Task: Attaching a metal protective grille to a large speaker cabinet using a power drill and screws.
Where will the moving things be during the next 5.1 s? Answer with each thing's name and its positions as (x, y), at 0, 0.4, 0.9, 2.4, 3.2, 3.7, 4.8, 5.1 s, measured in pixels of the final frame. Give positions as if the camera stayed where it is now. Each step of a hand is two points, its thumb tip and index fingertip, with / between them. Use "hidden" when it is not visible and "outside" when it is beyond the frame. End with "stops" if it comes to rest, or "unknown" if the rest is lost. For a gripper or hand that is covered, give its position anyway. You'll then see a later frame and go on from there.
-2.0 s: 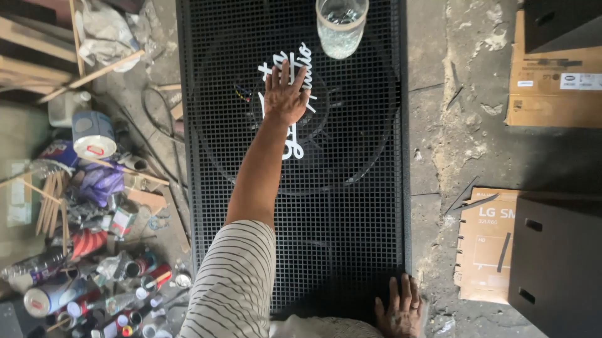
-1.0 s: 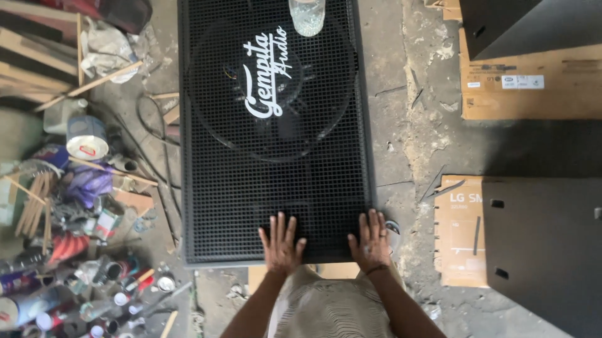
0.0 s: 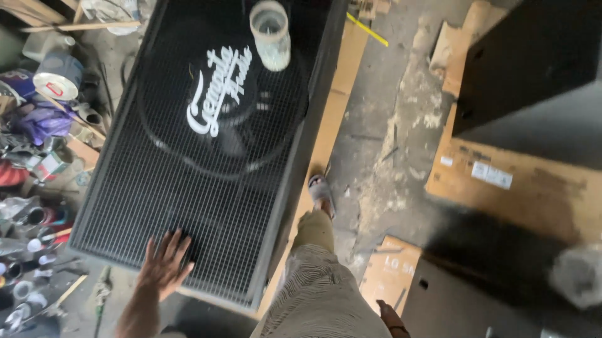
left hand: (192, 264)/(189, 237) (272, 169)/(267, 152) outside/(364, 2) outside outside outside outside outside
right hand: (378, 303)/(375, 299) (404, 173)/(421, 156) outside outside outside outside outside outside

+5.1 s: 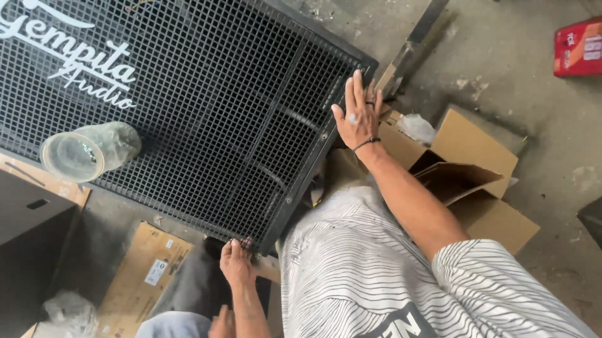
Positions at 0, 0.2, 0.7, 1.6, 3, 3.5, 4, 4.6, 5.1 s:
handful of screws: hidden hidden hidden hidden hidden hidden (84, 129) (66, 212) outside
left hand: (235, 240)/(235, 241) (237, 238)/(236, 241) (234, 238)/(238, 241) (250, 240)/(234, 245) (135, 125)/(131, 122) (109, 103)/(116, 101) (66, 123)/(65, 118) (37, 217)/(61, 216) outside
right hand: (333, 106)/(350, 79) (331, 107)/(350, 79) (326, 107)/(348, 71) (322, 114)/(357, 65) unknown

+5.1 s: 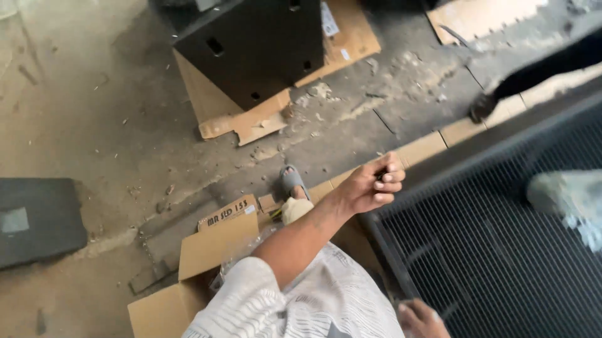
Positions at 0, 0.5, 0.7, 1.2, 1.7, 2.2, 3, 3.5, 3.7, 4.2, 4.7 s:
handful of screws: (382, 175) (189, 107) (165, 95) (107, 38) hidden hidden hidden hidden hidden hidden hidden
left hand: (389, 154)/(389, 168) (195, 95)/(200, 85) (166, 78)/(172, 72) (91, 26)/(102, 26) outside outside outside outside outside outside outside
right hand: (400, 306)/(396, 301) (249, 62)/(256, 63) outside outside outside outside (183, 5)/outside outside/(182, 4) outside outside/(178, 0) outside

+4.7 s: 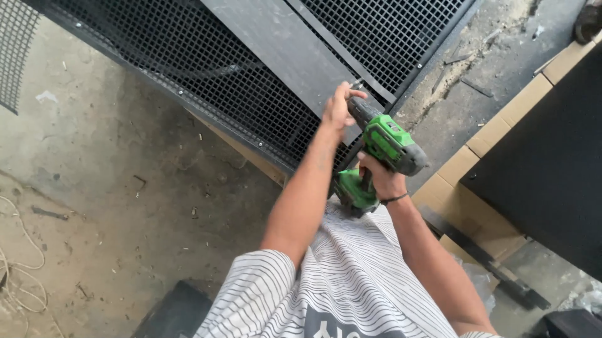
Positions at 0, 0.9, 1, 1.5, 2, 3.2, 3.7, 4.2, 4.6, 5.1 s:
green cordless drill: (387, 146) (435, 182) (435, 181) (463, 193) (468, 235) outside outside outside outside outside
short twist drill bit: (335, 84) (337, 65) (320, 42) (317, 32) (317, 32) (317, 32) hidden hidden hidden hidden
long silver screwdriver bit: (358, 82) (358, 82) (358, 82) (331, 29) (433, 128) outside outside outside outside outside
left hand: (350, 83)/(365, 95) (331, 78)/(328, 84) (319, 51)/(316, 57) (322, 35)/(321, 45) (431, 136)/(440, 138) outside outside outside outside outside
right hand: (357, 152)/(359, 165) (400, 189)/(404, 198) (406, 192)/(409, 188) (430, 203)/(434, 185) (426, 220)/(443, 211) (545, 334)/(559, 329) outside outside outside outside

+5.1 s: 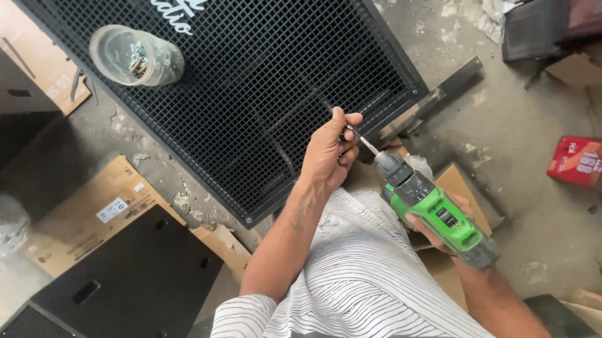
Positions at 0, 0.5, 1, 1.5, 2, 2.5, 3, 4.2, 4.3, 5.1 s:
green cordless drill: (436, 212) (438, 214) (478, 129) (481, 111) (476, 103) (477, 104) (478, 104) (455, 142) (440, 154) (303, 221)
handful of screws: (342, 140) (381, 125) (409, 114) (413, 117) hidden hidden hidden (330, 148) (322, 156) (250, 229)
long silver screwdriver bit: (368, 145) (401, 140) (429, 85) (430, 78) (425, 81) (421, 82) (422, 84) (375, 127) (357, 138) (252, 221)
left hand: (337, 108)/(359, 118) (392, 106)/(409, 120) (420, 93)/(433, 90) (423, 94)/(436, 90) (408, 86)/(429, 93) (406, 86)/(423, 92) (406, 86)/(422, 93) (330, 132)/(341, 128) (319, 138)/(328, 132) (234, 213)/(241, 214)
right hand: (400, 208)/(416, 189) (426, 212)/(444, 194) (463, 145)/(471, 129) (470, 131)/(477, 118) (468, 124)/(472, 106) (471, 123)/(473, 107) (474, 125)/(472, 100) (446, 166)/(439, 146) (428, 175)/(426, 161) (304, 237)/(301, 230)

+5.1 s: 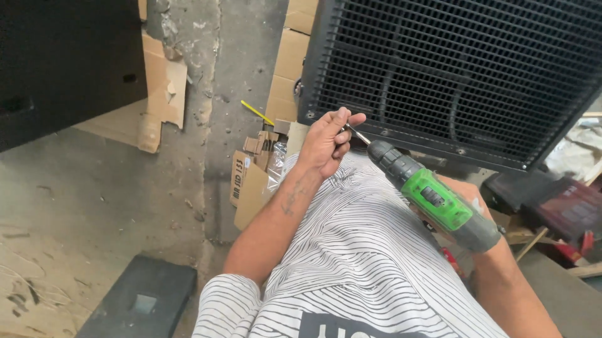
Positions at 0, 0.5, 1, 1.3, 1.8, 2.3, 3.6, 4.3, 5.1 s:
green cordless drill: (433, 197) (353, 184) (340, 171) (335, 164) (333, 161) (328, 158) (458, 233) (450, 218) (424, 189)
handful of screws: (339, 139) (310, 138) (306, 148) hidden hidden hidden (387, 158) (391, 155) (379, 151)
long silver screwdriver bit: (361, 138) (309, 133) (302, 123) (300, 120) (297, 116) (295, 113) (404, 164) (409, 152) (395, 135)
left hand: (343, 109)/(345, 118) (304, 114)/(320, 124) (306, 119)/(322, 118) (306, 119)/(320, 119) (275, 130)/(286, 131) (265, 130)/(276, 133) (391, 134)/(397, 144) (397, 129)/(403, 141) (386, 134)/(398, 135)
right hand: (414, 207)/(415, 198) (354, 189)/(355, 169) (340, 179)/(345, 162) (342, 178)/(347, 167) (339, 174)/(346, 165) (336, 168)/(348, 162) (455, 240)/(453, 210) (451, 223)/(452, 201) (431, 202)/(433, 188)

